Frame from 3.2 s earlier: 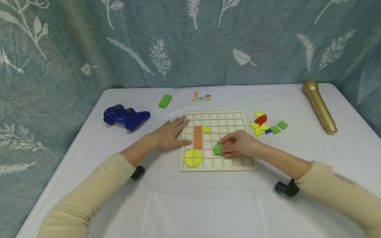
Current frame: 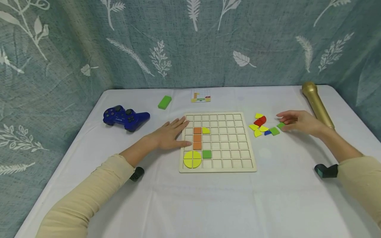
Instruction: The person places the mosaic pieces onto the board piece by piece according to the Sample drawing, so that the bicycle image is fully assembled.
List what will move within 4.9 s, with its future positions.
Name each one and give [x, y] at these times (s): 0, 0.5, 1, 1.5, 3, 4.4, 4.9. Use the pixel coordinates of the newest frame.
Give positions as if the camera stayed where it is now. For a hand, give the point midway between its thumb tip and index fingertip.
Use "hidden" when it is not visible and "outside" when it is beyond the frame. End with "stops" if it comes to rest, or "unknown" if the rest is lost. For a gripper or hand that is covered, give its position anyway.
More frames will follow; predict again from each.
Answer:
green square tile: [281, 125] [282, 125] [287, 120] [283, 119] [233, 148] [216, 154] [216, 154]
right hand: [268, 122] [269, 121] [274, 120] [271, 116] [225, 145] [210, 150] [217, 145]

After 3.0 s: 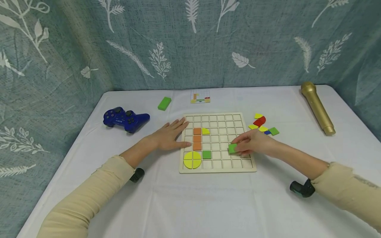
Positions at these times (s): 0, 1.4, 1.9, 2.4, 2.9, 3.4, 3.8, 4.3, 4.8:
green square tile: [233, 149] [216, 154] stops
right hand: [225, 145] [209, 151] [217, 146] [244, 128] [262, 115] [258, 119] [262, 126] [261, 131] [264, 130]

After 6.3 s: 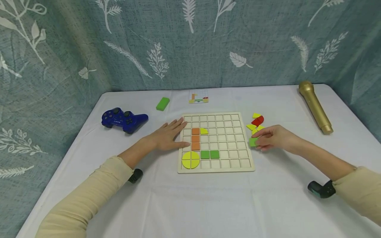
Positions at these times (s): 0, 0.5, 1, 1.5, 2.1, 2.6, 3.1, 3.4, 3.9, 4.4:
green square tile: [254, 142] [236, 150] [228, 152] [225, 154] stops
right hand: [245, 139] [228, 147] [219, 149] [217, 151] [218, 148] [231, 139] [253, 123] [256, 122] [255, 129] [252, 132]

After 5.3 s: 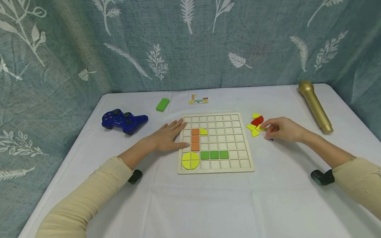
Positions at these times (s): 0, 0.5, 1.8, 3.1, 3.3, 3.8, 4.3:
blue semicircle tile: [270, 139] [264, 133] [232, 159] [215, 164] stops
right hand: [254, 133] [252, 133] [224, 156] [207, 163] [207, 161] [214, 150] [237, 129]

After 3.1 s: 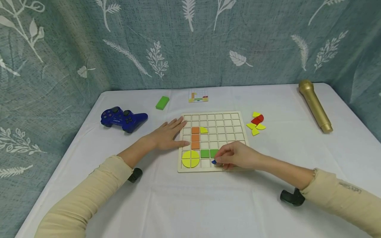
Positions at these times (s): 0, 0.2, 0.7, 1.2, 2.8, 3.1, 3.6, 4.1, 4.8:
yellow quarter-circle tile: [255, 132] [255, 132] [255, 132] hidden [252, 133] [252, 133] [253, 134] [247, 135] [235, 151]
right hand: [208, 161] [207, 159] [214, 149] [238, 127] [243, 131] [243, 132] [243, 134] [237, 133] [225, 149]

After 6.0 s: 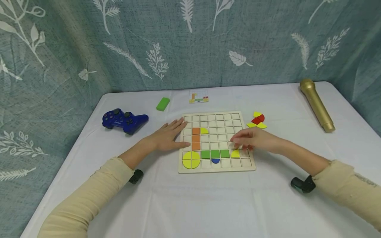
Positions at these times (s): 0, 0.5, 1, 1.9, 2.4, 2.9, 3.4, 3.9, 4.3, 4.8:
yellow quarter-circle tile: [261, 126] [261, 126] [261, 126] [260, 127] [258, 127] [255, 128] [247, 146] [241, 156] [238, 160] [237, 162]
right hand: [224, 141] [240, 121] [256, 112] [249, 122] [247, 126] [246, 128] [238, 144] [233, 155] [231, 158] [230, 158]

